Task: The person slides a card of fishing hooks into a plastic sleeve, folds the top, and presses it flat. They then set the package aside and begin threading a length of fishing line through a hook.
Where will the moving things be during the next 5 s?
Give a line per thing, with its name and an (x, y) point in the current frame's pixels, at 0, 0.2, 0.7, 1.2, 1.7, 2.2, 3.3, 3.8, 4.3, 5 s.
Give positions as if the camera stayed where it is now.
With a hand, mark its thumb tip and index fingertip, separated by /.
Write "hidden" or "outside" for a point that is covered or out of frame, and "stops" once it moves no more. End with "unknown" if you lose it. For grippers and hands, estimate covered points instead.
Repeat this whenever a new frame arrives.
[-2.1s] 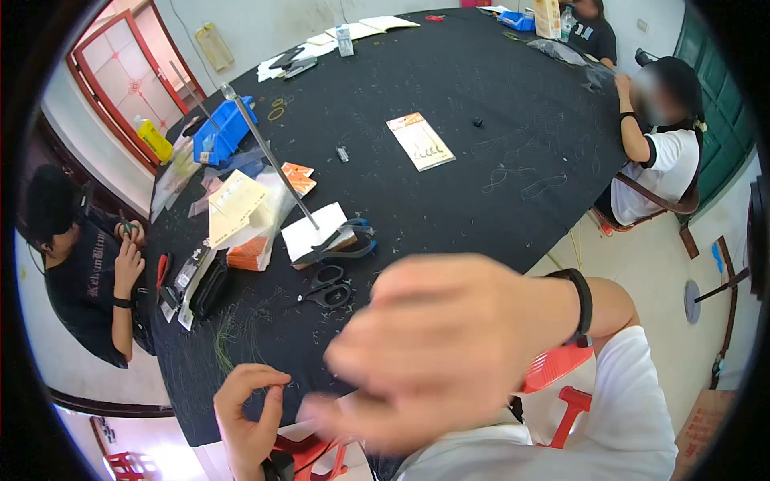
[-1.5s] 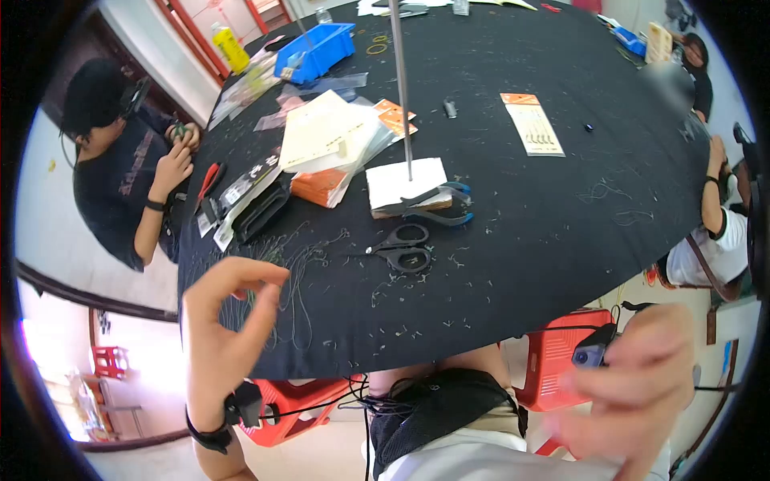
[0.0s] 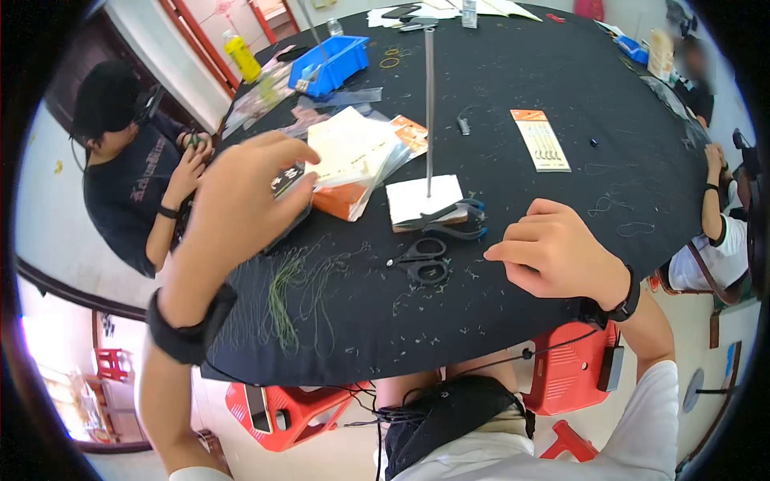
pale yellow paper card: (349, 146) (357, 138) (309, 127) (410, 260) (359, 268) (365, 277) stops
left hand: (306, 179)/(304, 162) (357, 180)/(353, 148) (293, 153)/(295, 140) (386, 305)/(401, 278) (348, 310)/(354, 281) (411, 352)/(432, 320) (474, 307)/(474, 261) (424, 374)/(425, 320) (439, 234)/(445, 208) (438, 237)/(444, 240)
right hand: (510, 263)/(506, 259) (530, 264)/(525, 259) (533, 270)/(527, 265) (568, 302)/(567, 298) (552, 286)/(549, 285) (475, 214)/(476, 208) (529, 297)/(526, 283) (498, 357)/(484, 290) (460, 379)/(438, 321) (662, 186)/(655, 182)

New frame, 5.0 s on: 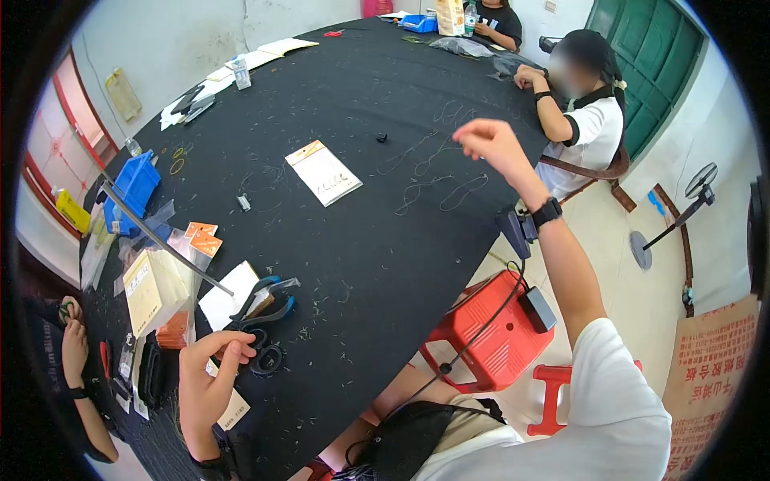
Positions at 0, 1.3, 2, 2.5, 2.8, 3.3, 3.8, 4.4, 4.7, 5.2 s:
thin fishing line with hooks: (456, 144) (242, 312) (217, 335) (203, 352) (204, 350) (202, 346) (207, 346) stops
left hand: (236, 340)/(247, 338) (215, 346)/(223, 331) (233, 359)/(239, 349) (173, 338)/(181, 328) (173, 335)/(180, 325) (172, 335)/(181, 324) (175, 334)/(186, 326) stops
right hand: (464, 137)/(455, 138) (249, 314)/(245, 304) (196, 309)/(193, 307) (204, 343)/(202, 354) (205, 349)/(208, 358) (207, 345)/(196, 330) (216, 354)/(216, 342) stops

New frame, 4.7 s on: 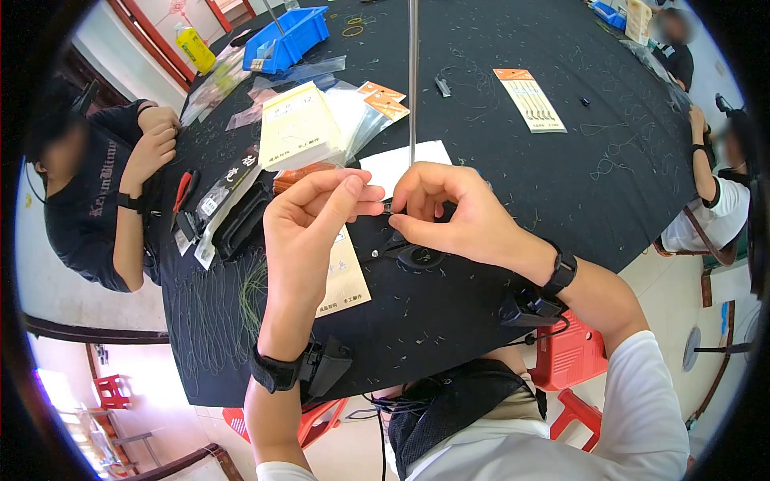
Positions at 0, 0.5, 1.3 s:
thin fishing line with hooks: (387, 208) (387, 207) (396, 191)
left hand: (350, 179)/(362, 174) (350, 183)/(365, 177) (368, 190)/(374, 179)
right hand: (398, 225)/(404, 215) (397, 222)/(398, 214) (408, 193)/(404, 190)

